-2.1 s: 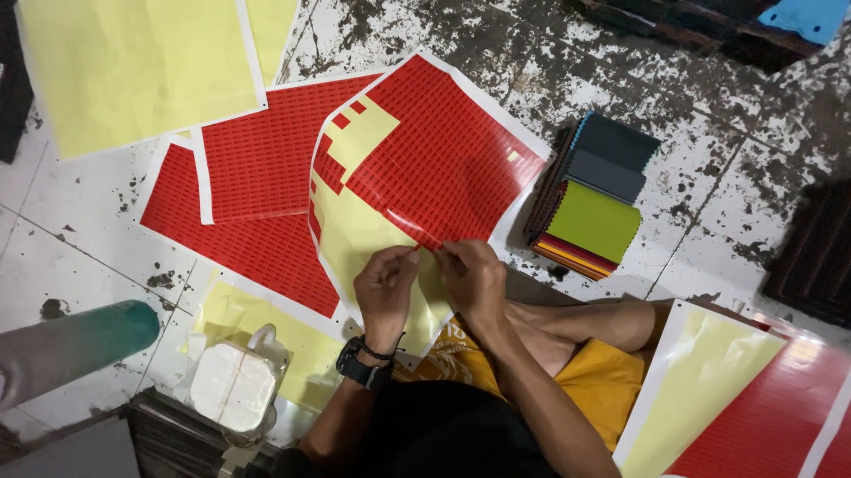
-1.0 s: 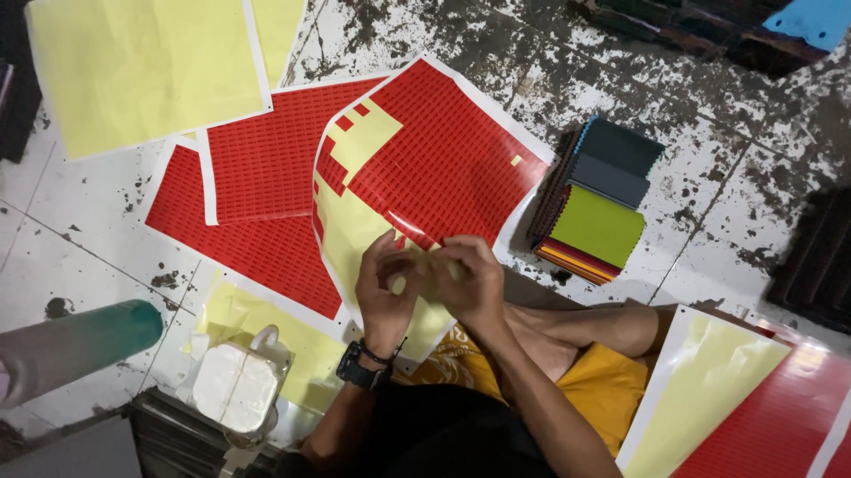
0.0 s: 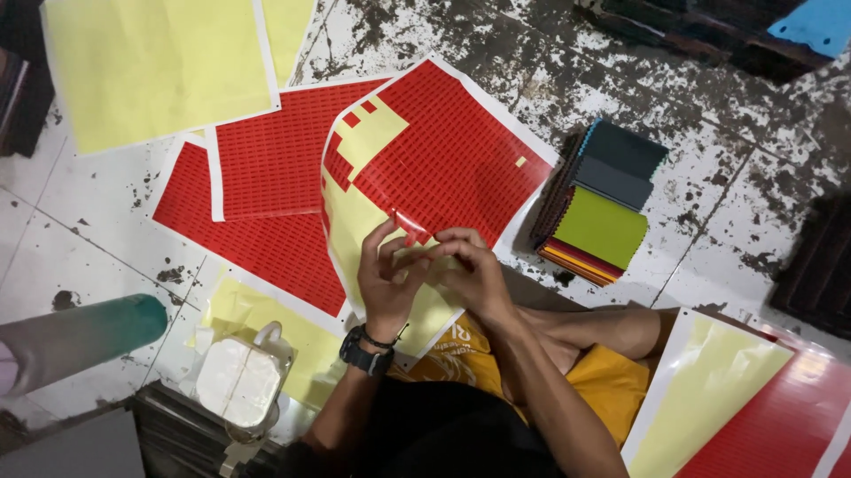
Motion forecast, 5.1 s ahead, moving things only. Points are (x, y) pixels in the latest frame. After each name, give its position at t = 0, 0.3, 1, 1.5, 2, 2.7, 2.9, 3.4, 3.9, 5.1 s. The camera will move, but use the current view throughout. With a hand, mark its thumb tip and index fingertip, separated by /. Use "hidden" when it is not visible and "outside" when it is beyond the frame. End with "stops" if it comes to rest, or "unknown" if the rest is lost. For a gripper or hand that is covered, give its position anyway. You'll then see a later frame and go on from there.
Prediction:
multicolored fabric swatch book: (601, 202) (601, 202) (601, 202) (601, 202) (601, 202) (601, 202) (601, 202) (601, 202) (601, 202) (611, 227)
small red sticker: hidden hidden hidden hidden hidden hidden (626, 199) (626, 190) (624, 153) hidden
small red sticker: hidden hidden hidden hidden hidden hidden (635, 165) (630, 153) hidden (598, 137)
left hand: (426, 261)/(390, 220) (421, 256)/(384, 226) (373, 244)/(369, 224) (353, 250)/(357, 228) (345, 245)/(355, 222) (520, 181)/(546, 181) (615, 171)/(629, 193) (614, 153)/(618, 189) (577, 151)/(592, 146) (574, 157)/(604, 129)
right hand: (432, 273)/(430, 255) (428, 249)/(441, 233) (427, 270)/(434, 259) (427, 244)/(440, 229) (430, 249)/(433, 243) (578, 219)/(586, 210) (647, 211)/(652, 199) (643, 205)/(638, 201) (636, 162)/(634, 164) (642, 165)/(647, 176)

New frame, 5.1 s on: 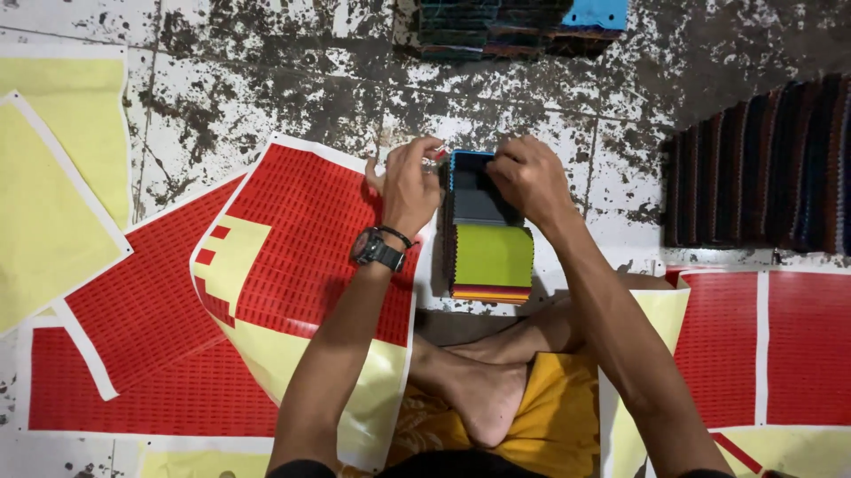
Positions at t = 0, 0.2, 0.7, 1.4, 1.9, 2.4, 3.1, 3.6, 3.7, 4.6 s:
small red sticker: (440, 154) (442, 157) (459, 176) (467, 163) hidden hidden hidden hidden hidden hidden
small red sticker: hidden hidden hidden hidden hidden (447, 157) (467, 161) (468, 160) (468, 160) hidden
left hand: (430, 178)/(442, 146) (430, 177)/(443, 147) (435, 186)/(460, 157) (426, 178)/(444, 155) (442, 172)/(460, 166) (422, 174)/(438, 140) (429, 176)/(447, 159) (446, 171)/(458, 164) (446, 172)/(459, 163) (443, 170)/(457, 142)
right hand: (489, 162)/(497, 170) (495, 174)/(501, 184) (477, 183)/(472, 183) (478, 171)/(474, 175) (482, 169)/(484, 147) (487, 165)/(493, 175) (478, 168)/(473, 171) (478, 169)/(481, 160) (490, 164)/(489, 149) (478, 188)/(474, 185)

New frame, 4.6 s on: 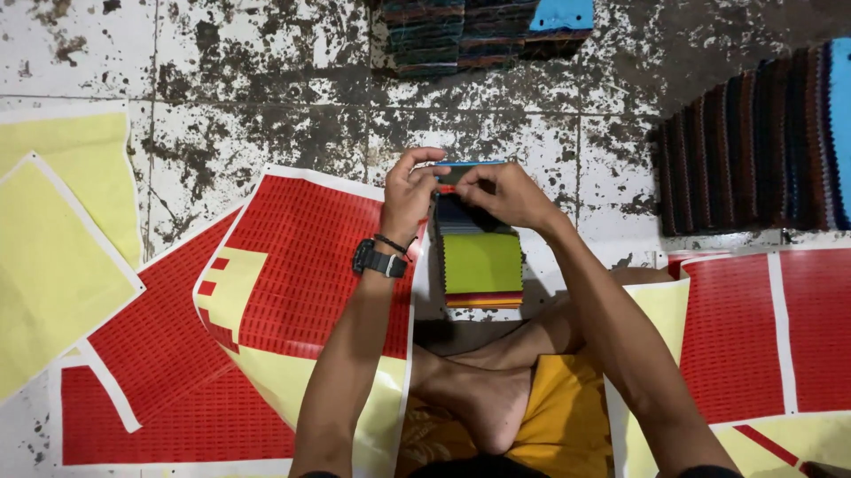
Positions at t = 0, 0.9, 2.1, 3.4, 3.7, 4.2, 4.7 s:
small red sticker: hidden hidden (447, 196) (460, 172) (453, 171) hidden hidden
left hand: (429, 182)/(439, 154) (433, 183)/(449, 173) (431, 153)/(433, 145) (439, 182)/(449, 175) (435, 185)/(444, 176) (414, 188)/(421, 182) (451, 148)/(467, 142)
right hand: (464, 196)/(460, 193) (467, 177)/(472, 159) (458, 204)/(454, 202) (475, 177)/(476, 167) (477, 169)/(477, 164) (476, 170)/(482, 177) (459, 208)/(454, 205)

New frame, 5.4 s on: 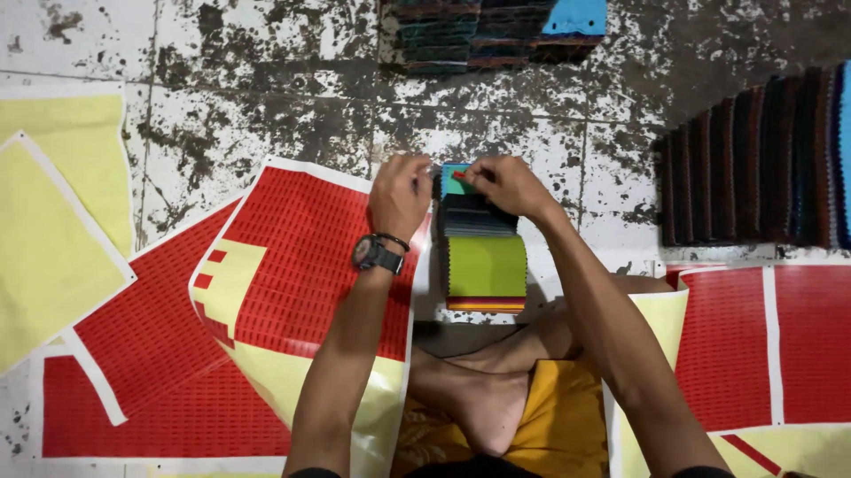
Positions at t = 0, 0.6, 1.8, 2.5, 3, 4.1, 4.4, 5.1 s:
multicolored fabric swatch book: (484, 238) (484, 238) (484, 237) (484, 235) (483, 238) (486, 245) (488, 244) (488, 265)
left hand: (421, 173)/(428, 165) (438, 182)/(454, 174) (450, 175)/(463, 176) (450, 213)/(458, 174) (455, 200)/(458, 166) (465, 264)/(477, 248) (453, 270)/(475, 257) (447, 272)/(486, 236)
right hand: (473, 181)/(470, 186) (468, 180)/(469, 179) (487, 192)/(490, 190) (485, 202)/(464, 155) (483, 197)/(466, 151) (490, 277)/(503, 288) (491, 277)/(500, 269) (490, 309)/(493, 310)

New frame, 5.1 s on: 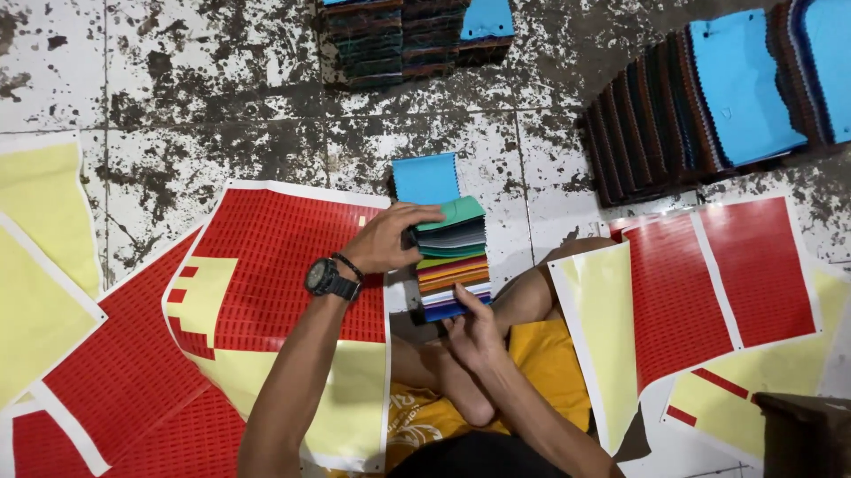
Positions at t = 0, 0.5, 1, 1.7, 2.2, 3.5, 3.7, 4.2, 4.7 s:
multicolored fabric swatch book: (447, 242) (435, 216) (431, 214) (438, 229) (433, 216) (433, 214) (435, 214) (445, 225) (402, 17)
left hand: (412, 255)/(441, 219) (415, 169)/(426, 166) (419, 178)/(407, 154) (413, 158)/(407, 156) (380, 143)/(409, 151) (423, 179)/(399, 147) (429, 173)/(400, 137) (436, 274)/(410, 240) (388, 90)/(377, 60)
right hand: (455, 281)/(460, 284) (461, 213)/(462, 217) (450, 178)/(444, 160) (453, 287)/(467, 294) (463, 143)/(440, 154) (446, 189)/(435, 176) (439, 186)/(436, 171) (452, 203)/(451, 178) outside

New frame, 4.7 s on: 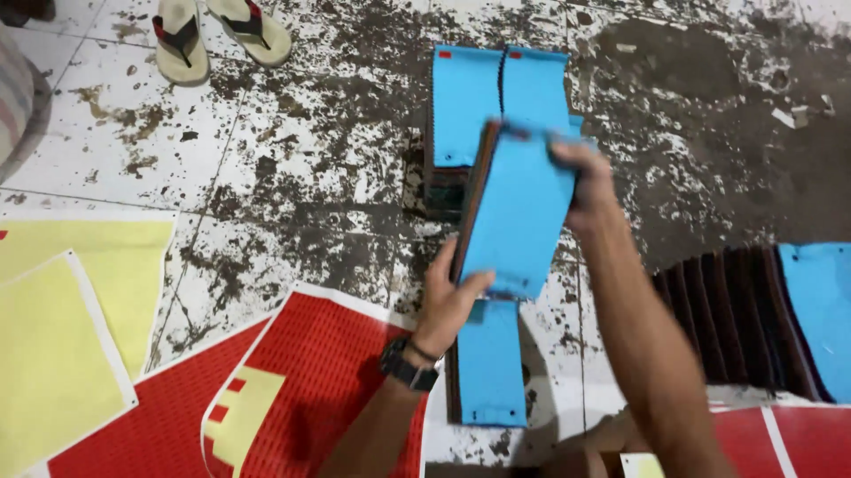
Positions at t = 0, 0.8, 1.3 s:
multicolored fabric swatch book: (516, 210) (487, 119) (487, 124)
left hand: (491, 275)/(484, 243) (470, 177)/(436, 153) (472, 180)/(439, 158)
right hand: (558, 153)/(548, 138) (510, 58)/(508, 61) (506, 58)/(512, 65)

